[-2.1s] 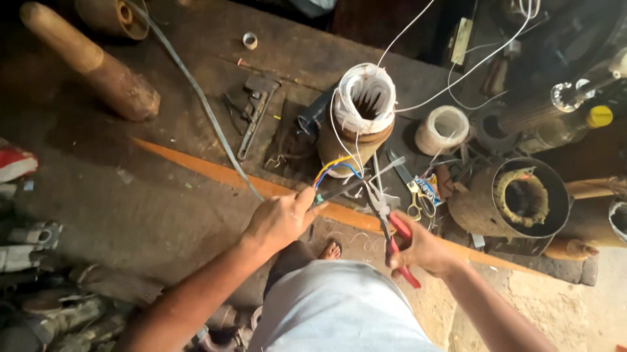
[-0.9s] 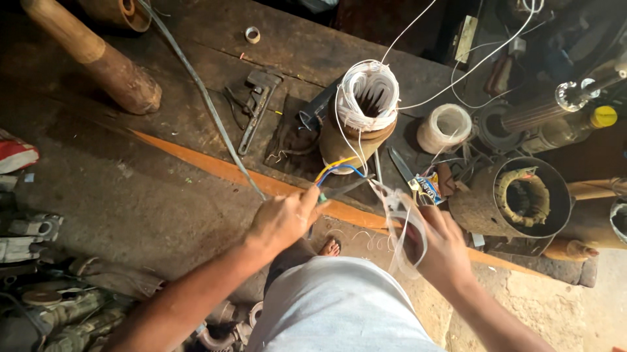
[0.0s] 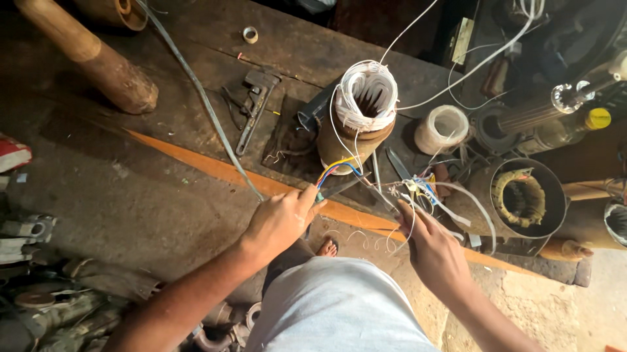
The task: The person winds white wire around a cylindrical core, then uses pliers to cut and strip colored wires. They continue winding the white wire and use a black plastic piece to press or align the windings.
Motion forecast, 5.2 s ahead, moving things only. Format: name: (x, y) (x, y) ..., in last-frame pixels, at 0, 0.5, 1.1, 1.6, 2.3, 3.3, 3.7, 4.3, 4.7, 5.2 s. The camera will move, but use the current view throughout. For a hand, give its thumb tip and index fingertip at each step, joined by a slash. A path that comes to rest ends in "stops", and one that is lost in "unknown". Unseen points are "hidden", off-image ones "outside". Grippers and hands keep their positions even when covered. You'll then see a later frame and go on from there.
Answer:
red-handled pliers: (400, 216) (390, 218) (396, 198) (395, 204) (393, 222) (402, 214) (396, 208) (407, 177) (396, 146) (396, 146)
green-handled snips: (322, 196) (324, 195) (325, 195) (325, 196) (324, 195) (325, 194) (325, 191) (311, 219) (391, 217) (375, 217)
grey cable with colored wire ends: (324, 174) (326, 173) (326, 172) (327, 173) (326, 170) (326, 170) (326, 169) (323, 169) (338, 167) (318, 165)
bunch of white wire ends: (431, 198) (429, 199) (430, 204) (428, 205) (409, 203) (403, 195) (371, 210) (374, 231) (387, 237) (335, 252)
left hand: (321, 204)/(310, 192) (324, 204)/(313, 194) (325, 205)/(314, 193) (327, 204)/(321, 185) (322, 205)/(316, 189) (326, 202)/(317, 195) (325, 199)/(318, 187) (316, 223)/(311, 215) (366, 203)/(376, 188) (337, 198)/(337, 199)
right hand: (405, 232)/(402, 203) (394, 237)/(392, 205) (406, 229)/(401, 193) (405, 223)/(410, 201) (391, 229)/(389, 228) (393, 229)/(407, 194) (388, 224)/(392, 215) (394, 189)/(400, 190) (389, 211)/(385, 197) (374, 226)/(370, 202)

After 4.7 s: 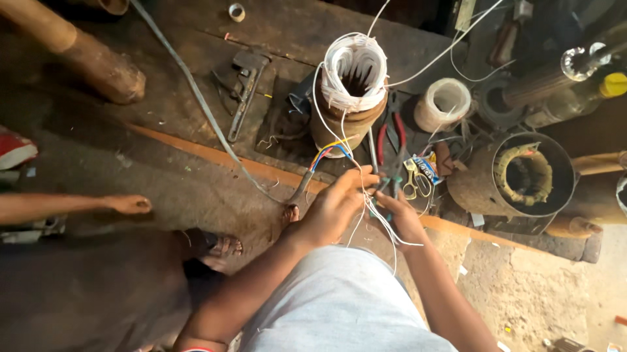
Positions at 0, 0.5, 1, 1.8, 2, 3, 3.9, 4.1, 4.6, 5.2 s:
green-handled snips: (384, 200) (364, 204) (334, 186) (338, 181) (370, 208) hidden hidden hidden hidden (382, 149)
cylindrical stator with white windings: (350, 92) (350, 92) (350, 92) (350, 92) (350, 92) (336, 101) (341, 95) stops
grey cable with colored wire ends: (319, 157) (294, 159) (288, 165) (298, 158) (302, 159) (302, 159) (275, 155) (262, 148) (267, 154) (270, 154)
bunch of white wire ends: (382, 221) (328, 242) (330, 241) (321, 237) (217, 197) hidden hidden hidden hidden hidden
left hand: (353, 191)/(363, 174) (320, 190)/(321, 191) (319, 194)/(329, 204) (318, 186)/(328, 191) (285, 181)/(292, 177) (336, 129)/(321, 90) (295, 159)/(300, 153) (283, 163)/(284, 148) (281, 161)/(283, 147) (288, 149)/(294, 153)
right hand: (381, 195)/(377, 180) (364, 213)/(360, 188) (357, 191)/(334, 164) (338, 189)/(342, 173) (372, 215)/(366, 209) (332, 141)/(369, 75) (332, 138)/(322, 117) (298, 151)/(287, 131) (302, 164)/(294, 141) (300, 167)/(294, 145)

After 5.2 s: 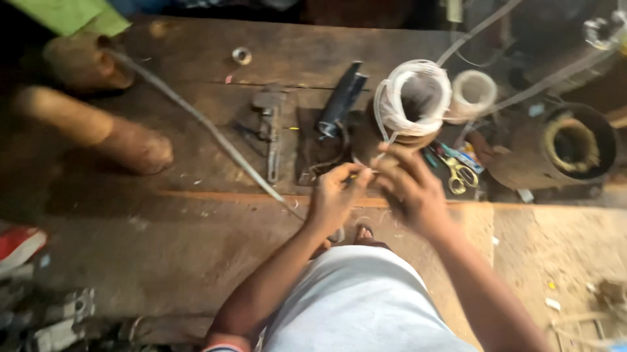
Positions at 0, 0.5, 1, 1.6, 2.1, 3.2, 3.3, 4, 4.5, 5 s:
grey cable with colored wire ends: (349, 180) (345, 215) (355, 200) (363, 202) (365, 200) (340, 189) stops
curved black plastic sheet: (341, 99) (341, 99) (341, 99) hidden hidden (316, 100) (324, 96) (327, 106) (248, 103) (243, 94)
left hand: (368, 172)/(369, 174) (360, 164)/(363, 171) (357, 171)/(361, 174) (355, 175)/(359, 180) (358, 175)/(360, 172) (312, 153)/(307, 141) (297, 143)/(292, 140) (305, 129)/(315, 114) (238, 137)/(233, 112) (331, 120)/(336, 102)
right hand: (384, 187)/(381, 168) (418, 168)/(439, 148) (397, 169)/(395, 151) (449, 148)/(463, 126) (408, 155)/(400, 133) (409, 182)/(406, 171) (414, 176)/(414, 167) (415, 185)/(417, 167) (412, 189)/(416, 171) (397, 182)/(399, 157)

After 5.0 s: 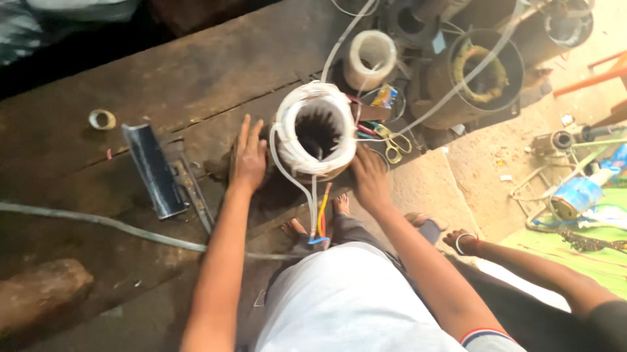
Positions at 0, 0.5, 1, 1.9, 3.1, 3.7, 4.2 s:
white thread spool: (369, 60) (370, 61) outside (363, 49) stops
black electrical tape roll: hidden hidden hidden hidden (386, 262) (374, 270) (353, 232)
left hand: (264, 141)/(260, 120) (274, 142)/(264, 121) (268, 178)/(248, 163) (334, 273)/(325, 269) (365, 282)/(357, 278) (363, 287)/(358, 290) (314, 253)/(305, 242)
right hand: (358, 175)/(350, 151) (378, 99)/(388, 68) (397, 19)/(391, 5) (379, 137)/(379, 134) (368, 267)/(380, 253) (373, 269)/(369, 256) (361, 254)/(354, 239)

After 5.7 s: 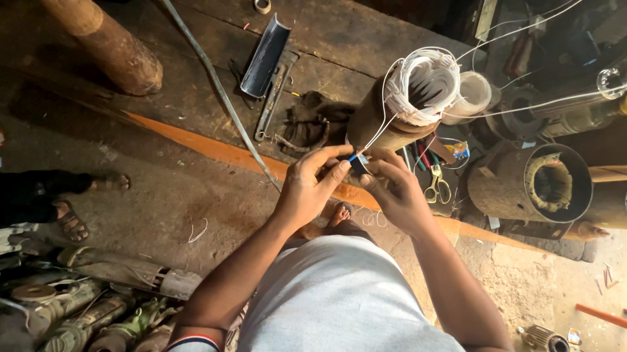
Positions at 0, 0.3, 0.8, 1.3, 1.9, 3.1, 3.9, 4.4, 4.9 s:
black electrical tape roll: (361, 166) (365, 171) (343, 140) (350, 135) (350, 134) (383, 144) (365, 126) (377, 146) (363, 133)
left hand: (347, 165)/(348, 149) (347, 163)/(349, 157) (347, 157)/(340, 165) (353, 156)/(342, 164) (358, 153)/(343, 159) (362, 153)/(356, 146) (367, 145)/(354, 151) (361, 150)/(355, 142) (366, 136)/(354, 141)
right hand: (361, 180)/(361, 172) (371, 187)/(362, 181) (361, 165)/(375, 125) (383, 158)/(393, 132) (384, 149)/(390, 136) (408, 135)/(414, 127) (400, 149)/(403, 141) (400, 135)/(403, 131) (375, 156)/(371, 149)

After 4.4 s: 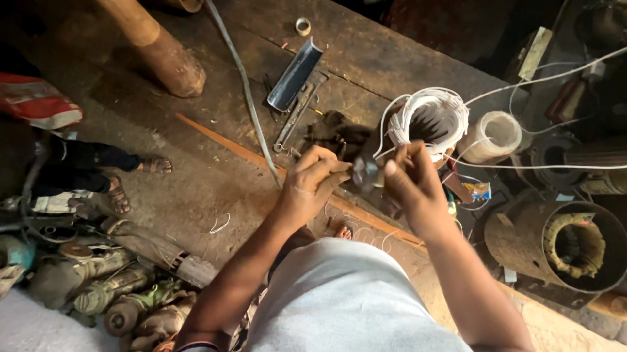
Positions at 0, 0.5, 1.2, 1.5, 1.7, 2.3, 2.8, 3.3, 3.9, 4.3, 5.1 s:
grey cable with colored wire ends: (340, 178) (341, 179) (350, 188) (346, 188) (341, 189) (326, 185) stops
curved black plastic sheet: (295, 76) (295, 76) (295, 76) (295, 76) (295, 76) (295, 76) (301, 64) (287, 61) (278, 11) (284, 21) (294, 51)
black electrical tape roll: (365, 173) (355, 158) (360, 178) (362, 234) hidden hidden hidden hidden hidden hidden hidden
brass-handled scissors: (451, 207) (451, 207) (451, 207) (451, 207) (451, 207) (451, 207) (456, 224) (432, 246) (283, 158) (279, 138) (286, 136)
left hand: (347, 174)/(344, 166) (353, 161)/(343, 165) (352, 165)/(355, 163) (352, 166)/(347, 169) (348, 181)/(343, 174) (278, 152)/(275, 147) (301, 98)/(295, 79) (276, 71)/(282, 69) (269, 58)/(278, 37) (271, 63)/(281, 41) (285, 78)/(296, 47)
right hand: (389, 166)/(394, 163) (366, 183)/(364, 175) (360, 181)/(363, 170) (369, 249)/(355, 238) (409, 197)/(408, 183) (419, 219)/(423, 212) (445, 235)/(453, 234) (390, 247)/(396, 242) (269, 194)/(280, 181) (257, 169)/(275, 170) (271, 161)/(278, 172)

